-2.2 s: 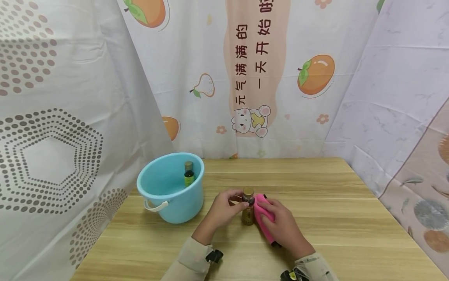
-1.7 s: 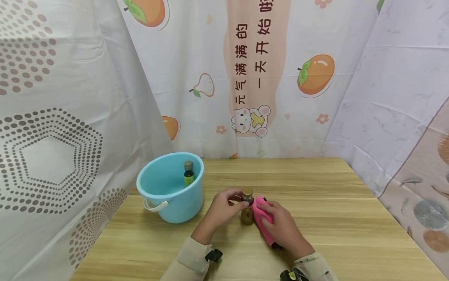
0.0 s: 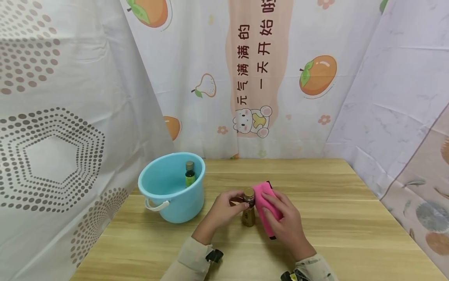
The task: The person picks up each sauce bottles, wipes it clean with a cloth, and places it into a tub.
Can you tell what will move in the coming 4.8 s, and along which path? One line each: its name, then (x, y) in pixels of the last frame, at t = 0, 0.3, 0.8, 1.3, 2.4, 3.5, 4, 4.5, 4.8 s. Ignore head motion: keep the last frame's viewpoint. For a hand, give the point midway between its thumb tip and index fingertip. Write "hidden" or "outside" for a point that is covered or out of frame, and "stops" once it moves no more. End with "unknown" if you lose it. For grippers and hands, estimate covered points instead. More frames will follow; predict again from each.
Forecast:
amber sauce bottle with gold cap: (249, 208) (249, 208) (249, 207) (248, 208) (248, 209) (246, 206) (238, 194) (221, 174) (207, 161)
pink cloth with black edge: (265, 208) (265, 210) (264, 212) (264, 217) (265, 221) stops
left hand: (247, 201) (248, 201) (248, 200) (246, 199) (251, 198) (250, 192) (241, 179) (221, 157) (207, 143)
right hand: (262, 203) (261, 205) (260, 206) (258, 210) (258, 215) stops

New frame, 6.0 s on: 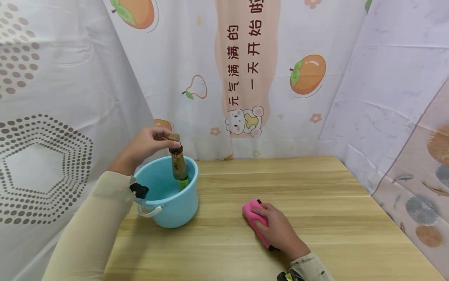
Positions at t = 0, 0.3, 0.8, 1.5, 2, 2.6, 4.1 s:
amber sauce bottle with gold cap: (177, 158) (178, 163) (171, 169) (170, 180) (171, 184) (172, 186) (168, 189)
pink cloth with black edge: (257, 221) (257, 221) (257, 221) (257, 221) (257, 221) (257, 221) (285, 213)
left hand: (174, 141) (172, 149) (166, 157) (166, 170) (168, 174) (168, 175) (165, 179)
right hand: (251, 218) (251, 217) (251, 217) (251, 218) (251, 218) (251, 218) (279, 206)

